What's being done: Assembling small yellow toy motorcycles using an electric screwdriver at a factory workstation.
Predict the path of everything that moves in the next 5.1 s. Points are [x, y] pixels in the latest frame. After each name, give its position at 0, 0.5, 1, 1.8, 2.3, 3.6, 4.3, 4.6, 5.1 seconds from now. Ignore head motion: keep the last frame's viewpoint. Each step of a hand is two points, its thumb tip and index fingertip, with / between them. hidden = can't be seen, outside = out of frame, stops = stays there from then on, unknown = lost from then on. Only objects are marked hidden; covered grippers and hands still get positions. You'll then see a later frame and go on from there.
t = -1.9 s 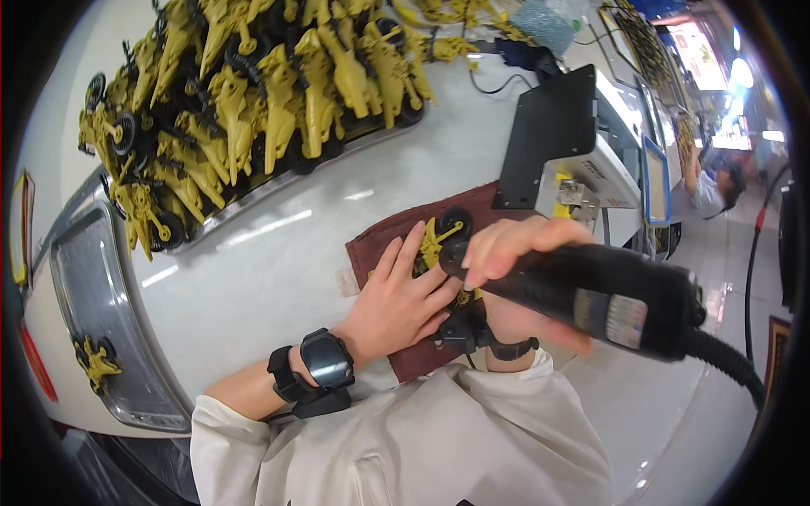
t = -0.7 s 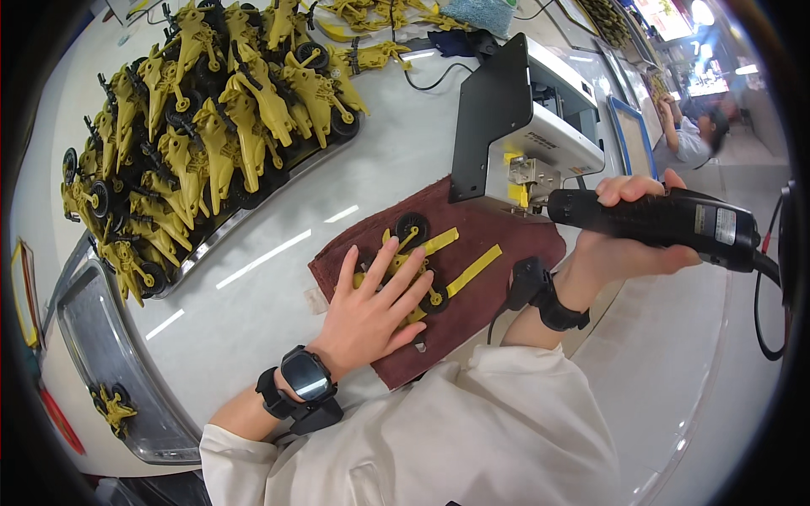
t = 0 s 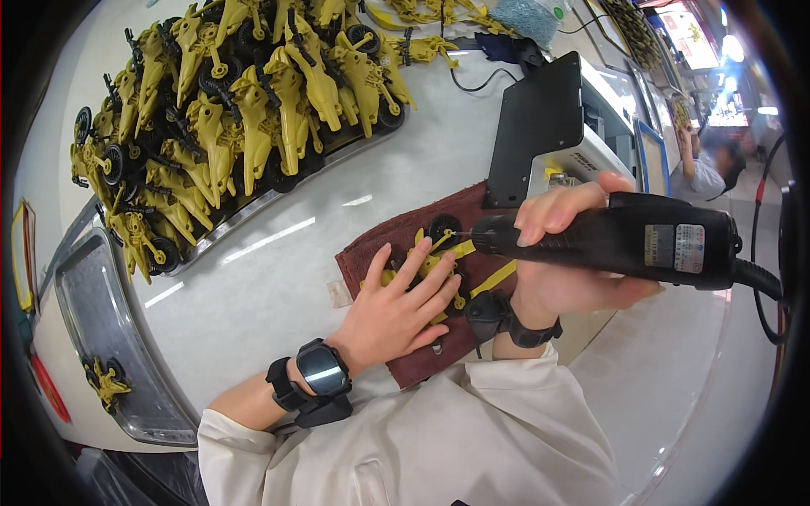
black electric screwdriver: [614, 238] [591, 228] [672, 301] [611, 348] [593, 346] [663, 287] [568, 375] stops
left hand: [446, 328]/[454, 279] [449, 330]/[454, 279] [446, 329]/[454, 280] [440, 327]/[453, 278] [441, 326]/[456, 280] [440, 328]/[456, 277] [435, 327]/[461, 276] [429, 316]/[460, 276] [427, 317]/[460, 277]
right hand: [669, 290]/[609, 162] [629, 309]/[563, 169] [694, 390]/[717, 236] [631, 410]/[614, 285] [632, 397]/[602, 291] [699, 356]/[682, 239] [589, 434]/[565, 345] [592, 432]/[565, 344] [594, 433]/[562, 336]

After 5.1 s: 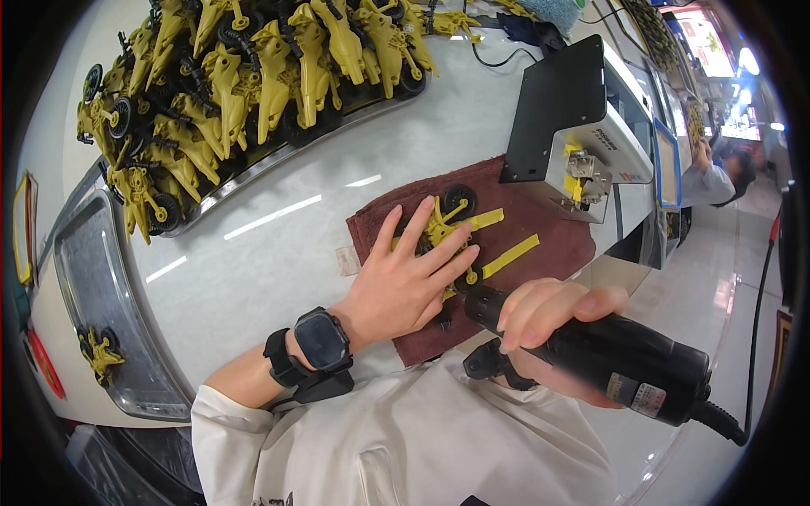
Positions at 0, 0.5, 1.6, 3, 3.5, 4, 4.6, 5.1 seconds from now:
black electric screwdriver: [592, 352] [588, 343] [646, 289] hidden [674, 397] [646, 358] [699, 301] [677, 290]
yellow toy motorcycle: [443, 240] [442, 242] [443, 233] [104, 312] stops
yellow toy motorcycle: [100, 118] [100, 118] [100, 118] [111, 110] [118, 101] [286, 305] [446, 249] [444, 240]
left hand: [437, 291]/[474, 251] [438, 292]/[476, 249] [454, 289]/[482, 244] [125, 136]/[82, 80] [128, 132]/[106, 67] [274, 322]/[262, 231] [468, 306]/[469, 228] [447, 335]/[478, 269]
right hand: [614, 418]/[588, 307] [618, 415]/[579, 298] [679, 346]/[688, 235] unknown

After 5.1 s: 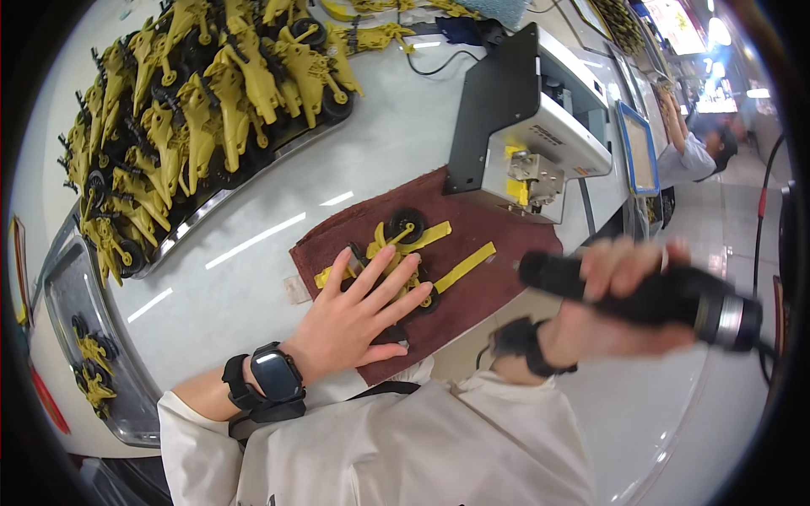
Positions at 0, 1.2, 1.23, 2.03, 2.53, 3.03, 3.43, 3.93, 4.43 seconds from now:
black electric screwdriver: [639, 295] [534, 327] [551, 326] [540, 321] [512, 317] [654, 224] [673, 244] [579, 241] [541, 200]
left hand: [405, 353]/[427, 285] [403, 344]/[415, 280] [406, 345]/[417, 282] [402, 328]/[414, 285] [399, 327]/[405, 290] unknown
right hand: [687, 361]/[678, 229] [542, 411]/[540, 271] [574, 415]/[583, 272] [540, 421]/[547, 232] [464, 397]/[455, 250] [708, 255]/[679, 177] [723, 280]/[699, 188] [606, 332]/[584, 150] [558, 250]/[506, 134]

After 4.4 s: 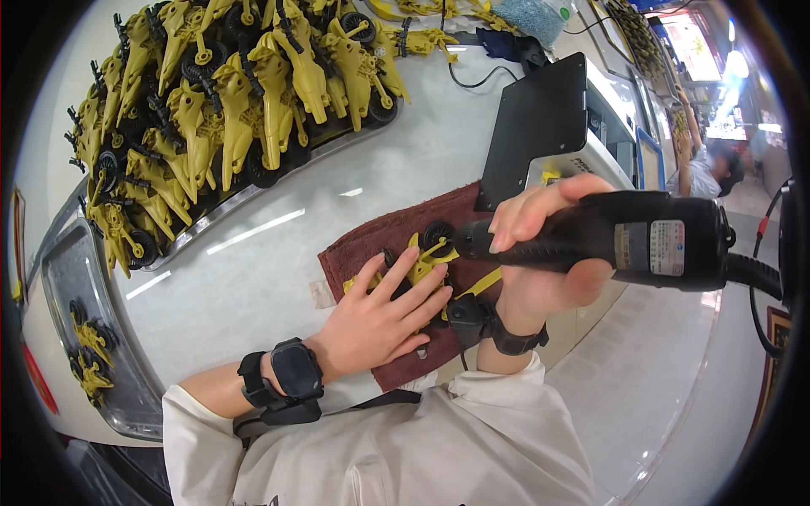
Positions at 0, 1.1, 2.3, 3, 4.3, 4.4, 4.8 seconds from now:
black electric screwdriver: [595, 240] [623, 364] [610, 358] [604, 387] [559, 379] [607, 364] [599, 290]
yellow toy motorcycle: [421, 272] [421, 275] [425, 273] [427, 274] [421, 269] [423, 269] [419, 321]
left hand: [425, 338]/[448, 291] [412, 339]/[448, 292] [416, 337]/[448, 290] [421, 336]/[448, 290] [414, 333]/[450, 286] [420, 336]/[460, 286] [403, 351]/[436, 299]
right hand: [610, 289]/[565, 170] [639, 424]/[654, 315] [610, 427]/[630, 313] [615, 450]/[635, 351] [533, 452]/[555, 349] [607, 430]/[643, 314] [611, 289]/[624, 239]

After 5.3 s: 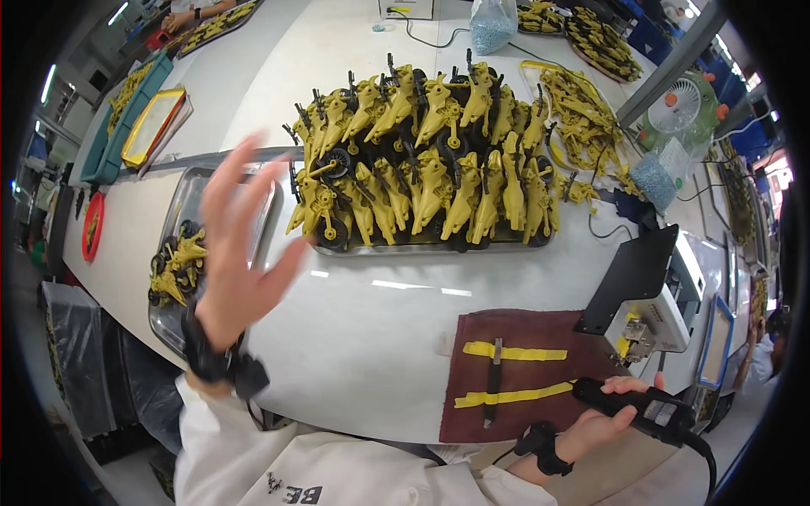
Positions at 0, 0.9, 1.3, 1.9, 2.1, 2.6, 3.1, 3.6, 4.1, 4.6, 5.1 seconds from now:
black electric screwdriver: [635, 407] [633, 470] [701, 389] [643, 416] [637, 413] [628, 394] [651, 415] [662, 415] [617, 388] [677, 436] [657, 413]
yellow toy motorcycle: hidden [503, 371] [512, 365] [518, 361] stops
left hand: [294, 223]/[268, 152] [496, 415]/[524, 364] [500, 411]/[529, 360] [491, 413]/[528, 372] [488, 414]/[529, 380] [493, 413]/[528, 377] [493, 414]/[527, 379] [494, 407]/[526, 378] [491, 407]/[519, 382] [500, 408]/[530, 379] [498, 409]/[530, 380]
right hand: [634, 409]/[660, 370] outside/[681, 450] [712, 396]/[727, 351] [635, 461]/[677, 375] [632, 457]/[669, 366] [614, 438]/[640, 363] [641, 463]/[684, 381] [668, 459]/[697, 370] [595, 434]/[625, 344] [689, 476]/[722, 396] [661, 459]/[689, 362]

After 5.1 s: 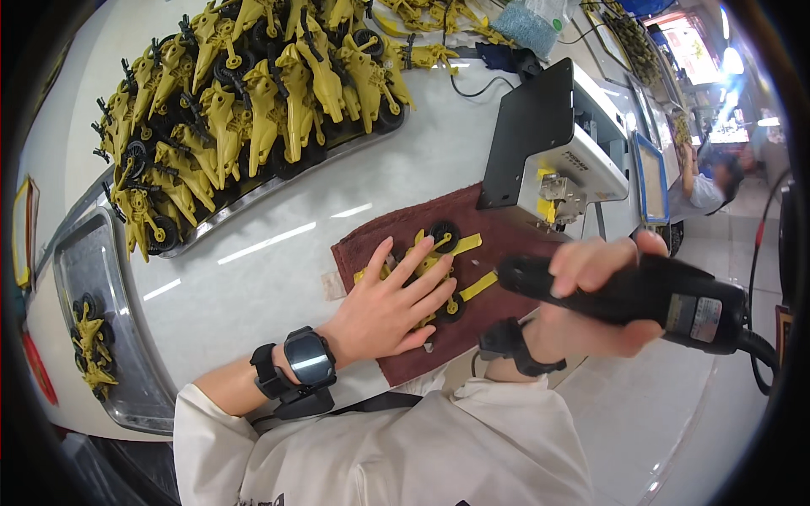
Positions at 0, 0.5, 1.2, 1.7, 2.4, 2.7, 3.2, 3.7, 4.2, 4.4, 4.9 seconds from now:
black electric screwdriver: [629, 293] [588, 228] [666, 314] [629, 340] [574, 343] [573, 336] [655, 261] [555, 390] [545, 381] [535, 380] [590, 278]
right hand: [657, 354]/[649, 217] [605, 260]/[572, 160] [699, 379]/[714, 261] [632, 391]/[645, 276] [546, 396]/[567, 301] [562, 404]/[578, 294] [690, 311]/[670, 208] [537, 464]/[567, 354] [506, 444]/[523, 337] [503, 440]/[503, 346] [604, 278]/[612, 234]

